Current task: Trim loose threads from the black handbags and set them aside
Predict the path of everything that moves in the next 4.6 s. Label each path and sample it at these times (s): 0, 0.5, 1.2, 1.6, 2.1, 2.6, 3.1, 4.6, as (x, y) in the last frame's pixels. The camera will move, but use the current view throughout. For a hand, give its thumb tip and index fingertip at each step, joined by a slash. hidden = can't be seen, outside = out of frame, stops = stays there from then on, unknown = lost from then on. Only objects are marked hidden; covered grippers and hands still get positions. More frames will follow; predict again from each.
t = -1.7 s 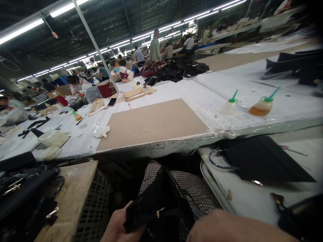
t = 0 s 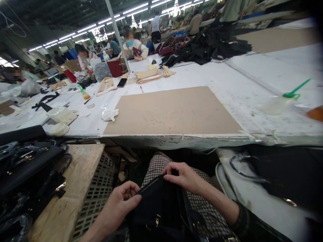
black handbag with gold hardware: (160, 212) (161, 213) (167, 192) (163, 226) (159, 235) (161, 227) (169, 222) (186, 235)
left hand: (143, 196)/(139, 197) (151, 191)/(150, 196) (159, 189)/(154, 191) (152, 202)/(147, 209) (135, 211)/(133, 214) (164, 196)/(166, 191) (165, 190)/(172, 178) (176, 202)/(175, 202)
right hand: (165, 177)/(170, 179) (166, 178)/(171, 180) (167, 196)/(163, 185) (166, 192)/(165, 191) (162, 189)/(163, 190) (173, 189)/(171, 177) (204, 222)/(199, 185) (212, 216)/(218, 222)

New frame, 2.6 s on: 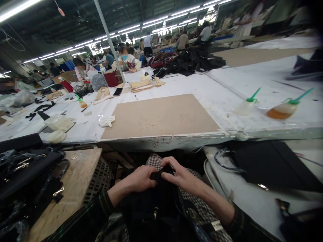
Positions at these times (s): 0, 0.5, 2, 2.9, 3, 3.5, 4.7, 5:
black handbag with gold hardware: (154, 210) (161, 205) (174, 212) (167, 204) (168, 206) (169, 207) (159, 176) (184, 163)
left hand: (156, 185)/(158, 182) (157, 181)/(164, 171) (165, 187)/(165, 188) (150, 176)/(149, 183) (150, 177)/(147, 184) (150, 178)/(142, 183) (142, 154)/(142, 168) (140, 167)/(141, 158)
right hand: (163, 177)/(162, 168) (187, 199)/(184, 172) (194, 195)/(199, 199) (161, 182)/(155, 184) (156, 178)/(156, 184) (170, 183)/(176, 194) (162, 179)/(162, 182) (208, 150)/(193, 156)

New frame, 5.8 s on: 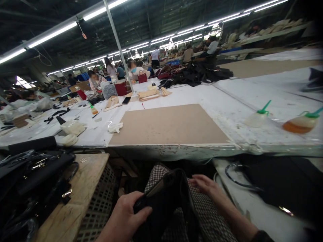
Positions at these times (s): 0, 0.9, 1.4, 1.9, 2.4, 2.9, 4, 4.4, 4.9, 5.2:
black handbag with gold hardware: (166, 205) (163, 219) (161, 216) (163, 220) (165, 219) (164, 218) (165, 212) (163, 210) (163, 212) (163, 214)
left hand: (149, 208)/(150, 207) (145, 203)/(140, 200) (145, 208)/(140, 203) (144, 210)/(139, 204) (150, 210)/(145, 205) (147, 205)/(149, 204) (152, 197)/(149, 206) (149, 196)/(145, 196) (149, 195)/(145, 202) (150, 196)/(145, 201)
right hand: (194, 178)/(190, 178) (169, 207)/(172, 205) (156, 200)/(143, 202) (152, 209)/(151, 204) (157, 200)/(161, 207) (163, 215)/(165, 202) (163, 181)/(165, 182) (165, 180)/(166, 183) (166, 180)/(169, 185) (167, 182)/(170, 186)

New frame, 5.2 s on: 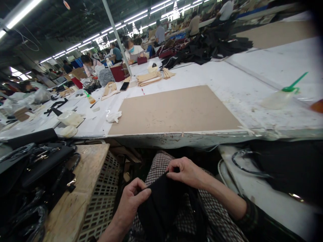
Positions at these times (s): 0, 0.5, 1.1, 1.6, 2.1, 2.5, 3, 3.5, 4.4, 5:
black handbag with gold hardware: (164, 207) (163, 205) (164, 205) (164, 205) (160, 212) (160, 211) (157, 214) (157, 213) (158, 212) (156, 215)
left hand: (151, 189)/(145, 194) (153, 186)/(152, 187) (155, 187)/(154, 186) (163, 179)/(162, 188) (142, 197)/(148, 187) (156, 186)/(148, 189) (146, 196)/(148, 192) (164, 182)/(153, 186) (163, 171)/(156, 181) (165, 183)/(157, 184)
right hand: (169, 174)/(172, 178) (169, 174)/(171, 177) (171, 175)/(172, 177) (172, 175)/(173, 177) (170, 176)/(172, 179) (168, 178)/(172, 182) (169, 181)/(172, 184) (168, 180)/(173, 184) (169, 180)/(173, 184) (169, 182)/(172, 186)

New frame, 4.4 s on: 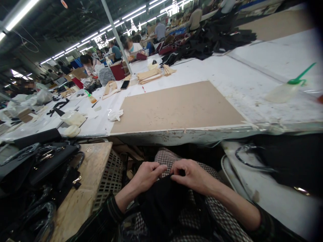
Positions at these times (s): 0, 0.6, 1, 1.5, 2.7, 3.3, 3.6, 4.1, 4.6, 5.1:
black handbag with gold hardware: (163, 206) (162, 210) (163, 209) (167, 208) (175, 197) (176, 198) (175, 199) (186, 179) (189, 179) (180, 193)
left hand: (167, 167)/(160, 177) (169, 178)/(161, 180) (151, 189)/(152, 184) (165, 187)/(163, 184) (169, 175)/(171, 171) (177, 173)/(179, 174) (177, 173)/(180, 171) (177, 170)/(174, 173) (189, 176)/(184, 171) (183, 173)/(183, 173)
right hand: (173, 176)/(177, 179) (173, 178)/(176, 182) (175, 178)/(179, 181) (173, 178)/(176, 181) (185, 167)/(188, 170) (188, 169)/(191, 173) (188, 169)/(191, 172) (191, 173)/(191, 164) (194, 175)/(196, 166) (202, 213)/(201, 171)

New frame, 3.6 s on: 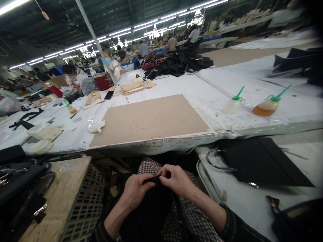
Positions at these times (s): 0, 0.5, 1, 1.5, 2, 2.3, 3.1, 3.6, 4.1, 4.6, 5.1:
black handbag with gold hardware: (150, 212) (162, 188) (164, 188) (155, 204) (157, 220) (152, 216) (150, 206) (150, 207) (148, 207) (148, 211) (148, 206)
left hand: (153, 183)/(157, 180) (155, 179)/(152, 184) (165, 184)/(161, 180) (158, 183)/(159, 183) (132, 205)/(131, 201) (138, 210)/(145, 196) (142, 191)/(153, 186) (143, 191)/(152, 186) (142, 191)/(153, 186) (145, 191)/(152, 189) (142, 189)/(150, 187)
right hand: (163, 177)/(165, 180) (165, 181)/(165, 172) (168, 183)/(169, 173) (172, 222)/(172, 178) (198, 216)/(181, 178) (186, 208)/(178, 198) (170, 190)/(164, 178) (170, 193)/(167, 195) (165, 191)/(161, 188) (150, 208)/(153, 193) (148, 183)/(146, 173)

